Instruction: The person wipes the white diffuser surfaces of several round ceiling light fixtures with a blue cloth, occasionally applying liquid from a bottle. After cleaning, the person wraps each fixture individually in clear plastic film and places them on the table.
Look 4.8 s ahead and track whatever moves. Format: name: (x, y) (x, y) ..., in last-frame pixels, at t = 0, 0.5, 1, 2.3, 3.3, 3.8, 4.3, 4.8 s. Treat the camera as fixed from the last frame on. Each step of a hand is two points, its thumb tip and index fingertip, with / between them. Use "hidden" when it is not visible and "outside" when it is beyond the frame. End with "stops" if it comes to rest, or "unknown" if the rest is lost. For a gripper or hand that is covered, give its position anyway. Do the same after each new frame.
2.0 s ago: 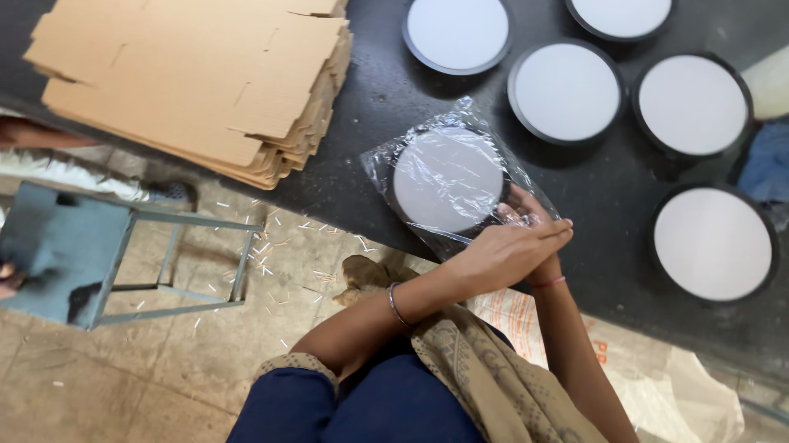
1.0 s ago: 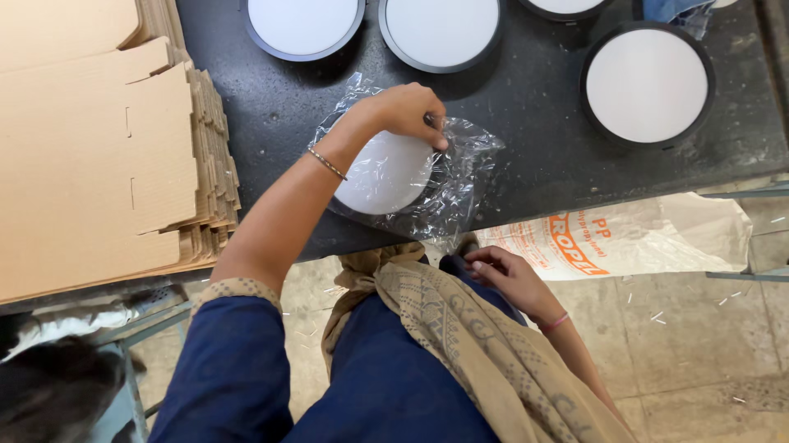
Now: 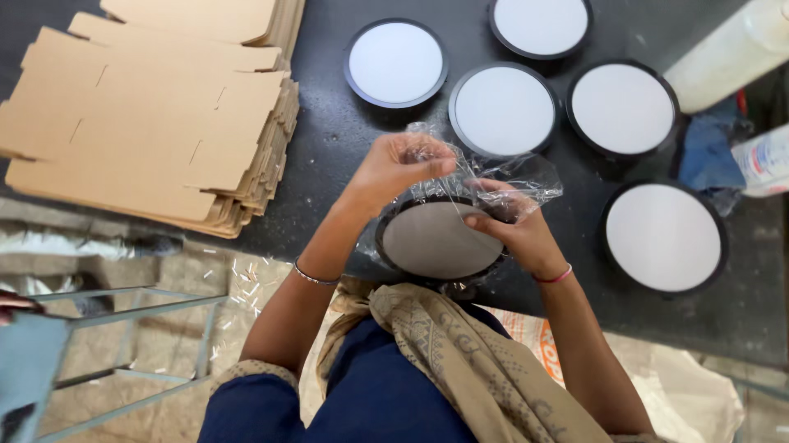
round ceiling light fixture: (440, 240) (437, 236) (434, 246) (449, 248) (456, 254) (460, 252) (465, 256) (433, 213)
clear plastic bag: (456, 209) (443, 202) (447, 218) (460, 232) (465, 248) (469, 241) (472, 250) (434, 210)
left hand: (449, 164)/(447, 150) (428, 206)/(427, 173) (430, 182)/(425, 185) (449, 192)/(451, 176) (454, 217)/(467, 212) (466, 227)/(472, 206) (468, 226)/(464, 210) (421, 190)/(413, 149)
right hand: (469, 223)/(469, 185) (458, 211)/(455, 183) (490, 191)/(462, 186) (469, 206)/(458, 186) (477, 208)/(468, 187) (484, 206)/(481, 206) (487, 222)/(483, 214) (467, 183)/(476, 176)

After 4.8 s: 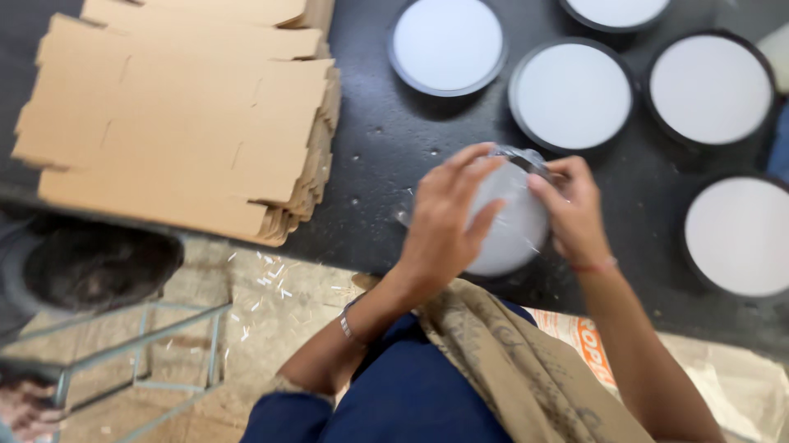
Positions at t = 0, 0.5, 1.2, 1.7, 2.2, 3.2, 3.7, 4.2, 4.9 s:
round ceiling light fixture: (493, 215) (379, 187) (389, 195) stops
clear plastic bag: (493, 212) (382, 183) (390, 197) stops
clear plastic bag: hidden hidden hidden hidden hidden outside (609, 378) (553, 387) (554, 236)
white sack with orange print: (666, 375) (666, 375) (706, 370) (564, 371) (571, 379) (668, 358) stops
left hand: (500, 204)/(495, 161) (454, 208)/(457, 183) (630, 394)/(683, 383) (529, 358)/(534, 357) (534, 372)/(548, 367) (723, 411)/(773, 418) outside outside/(526, 435) (469, 224)/(452, 219)
right hand: (530, 182)/(540, 173) (453, 204)/(457, 195) (613, 365)/(619, 357) (578, 362)/(576, 357) (531, 369)/(537, 354) outside (616, 389)/(615, 360) (524, 377)/(594, 321) (557, 306)/(618, 226)

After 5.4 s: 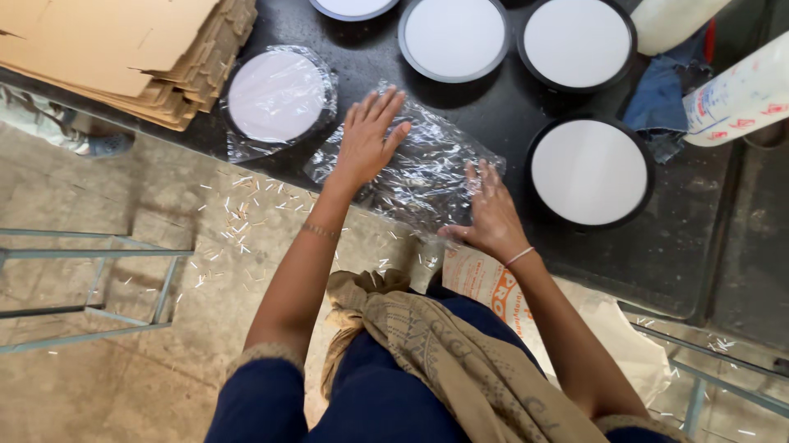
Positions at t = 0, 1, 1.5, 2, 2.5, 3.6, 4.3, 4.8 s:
round ceiling light fixture: (589, 172) (641, 147) (513, 230) (479, 192) (441, 158) (432, 150) (417, 170) (419, 169)
clear plastic bag: (409, 166) (394, 156) (411, 163) (442, 164) (442, 162) (453, 151) (426, 139) (428, 144)
left hand: (402, 127)/(393, 97) (468, 177)/(467, 149) (495, 188)/(491, 164) (526, 213)/(529, 184) (534, 222)/(539, 189) (446, 179)/(466, 161) (394, 74)/(402, 87) (414, 70)/(421, 79)
right hand: (440, 237)/(473, 161) (672, 170)/(678, 164) (572, 210)/(561, 205) (532, 204)/(521, 196) (520, 179)/(506, 169) (558, 203)/(552, 195) (459, 118)/(443, 121) (452, 135)/(445, 121)

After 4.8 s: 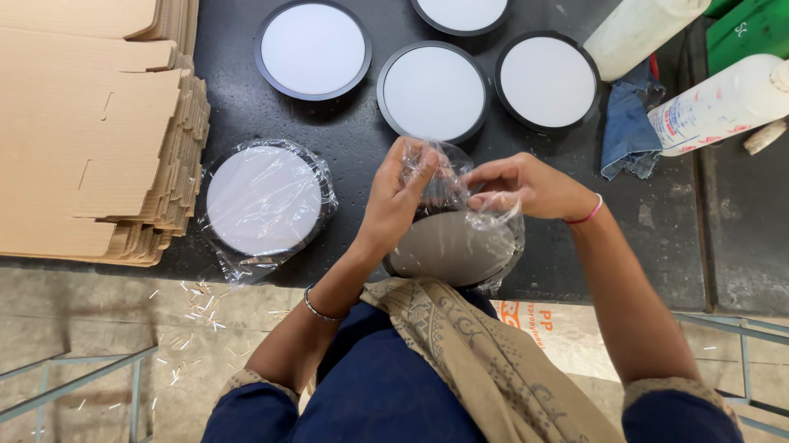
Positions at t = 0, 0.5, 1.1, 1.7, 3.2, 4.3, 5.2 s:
round ceiling light fixture: (452, 246) (455, 250) (459, 250) (465, 249) (462, 249) (465, 248) (257, 191)
clear plastic bag: (456, 219) (460, 223) (466, 228) (477, 231) (474, 238) (471, 240) (259, 193)
left hand: (432, 155)/(435, 158) (446, 200)/(447, 155) (460, 205)/(448, 192) (465, 203)/(466, 182) (546, 247)/(497, 205) (445, 204)/(463, 200) (207, 234)/(213, 215)
right hand: (476, 205)/(459, 187) (471, 212)/(469, 201) (470, 218)/(457, 201) (479, 202)/(468, 189) (493, 200)/(482, 190) (486, 220)/(483, 202) (307, 241)/(308, 235)

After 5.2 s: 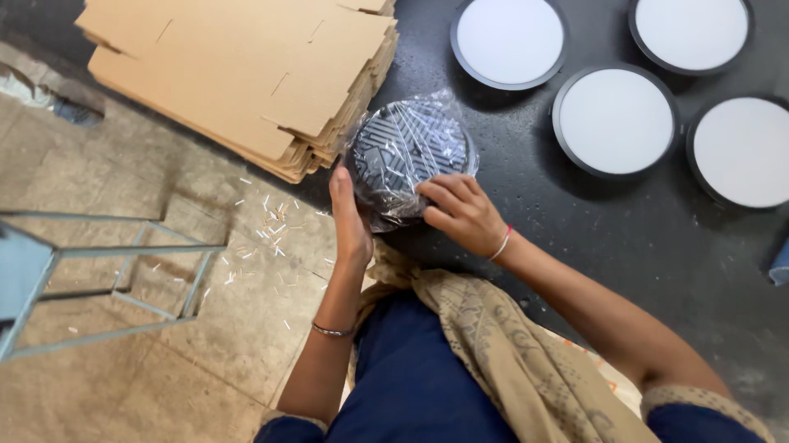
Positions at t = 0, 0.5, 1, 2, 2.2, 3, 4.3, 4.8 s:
round ceiling light fixture: (409, 154) (426, 144) (436, 149) stops
clear plastic bag: (409, 156) (429, 140) (432, 155) stops
clear plastic bag: hidden hidden hidden hidden hidden hidden (501, 401) (597, 315)
white sack with orange print: (592, 367) (592, 367) (592, 367) (558, 412) (561, 423) (634, 412) stops
left hand: (340, 174)/(346, 158) (368, 164)/(345, 143) (467, 196)/(440, 152) (486, 386)/(503, 391) (484, 397)/(496, 398) (588, 427)/(605, 392) outside/(475, 434) (493, 279)/(487, 280)
right hand: (431, 218)/(435, 213) (450, 243)/(445, 229) (649, 434)/(674, 440) (542, 358)/(538, 344) (541, 312)/(544, 297) outside (437, 368)/(511, 312) (555, 317)/(647, 262)

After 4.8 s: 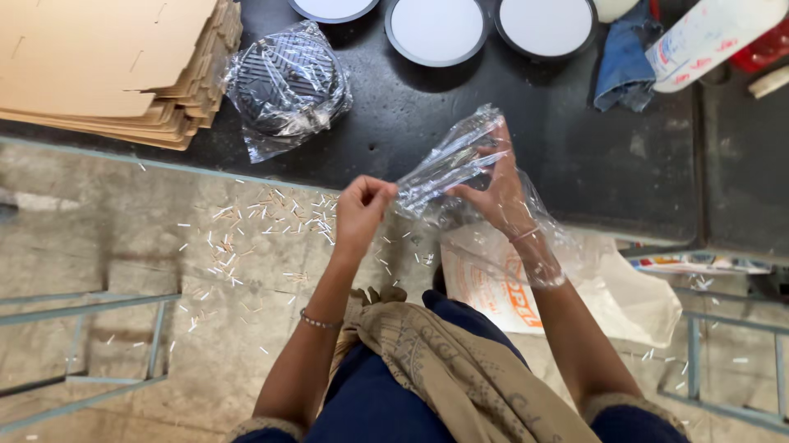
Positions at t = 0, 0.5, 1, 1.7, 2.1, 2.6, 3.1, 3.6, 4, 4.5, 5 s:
round ceiling light fixture: (546, 20) (546, 20) (546, 20) (546, 20) (546, 20) (547, 19) (611, 61) (561, 177) (547, 185) (532, 171) (480, 160)
clear plastic bag: (481, 185) (445, 141) (446, 152) (445, 160) (443, 156) (449, 146) (435, 135) (454, 146) (453, 136) (496, 139) (492, 158)
left hand: (390, 188)/(388, 194) (385, 134)/(381, 113) (443, 141)/(426, 105) (445, 140)/(427, 104) (444, 140)/(425, 104) (534, 192)/(517, 139) (500, 162)/(503, 150) (529, 162)/(532, 154) (530, 172)/(536, 163) (558, 195)/(569, 180) (574, 235)/(585, 212)
right hand: (445, 196)/(501, 123) (465, 206)/(479, 132) (514, 206)/(517, 167) (537, 184)/(529, 165) (545, 160)/(537, 161) (546, 67)/(541, 45) (670, 61)/(664, 54) (598, 219)/(591, 202) (582, 224)/(572, 202) (563, 217)/(556, 196) (523, 197)/(509, 195)

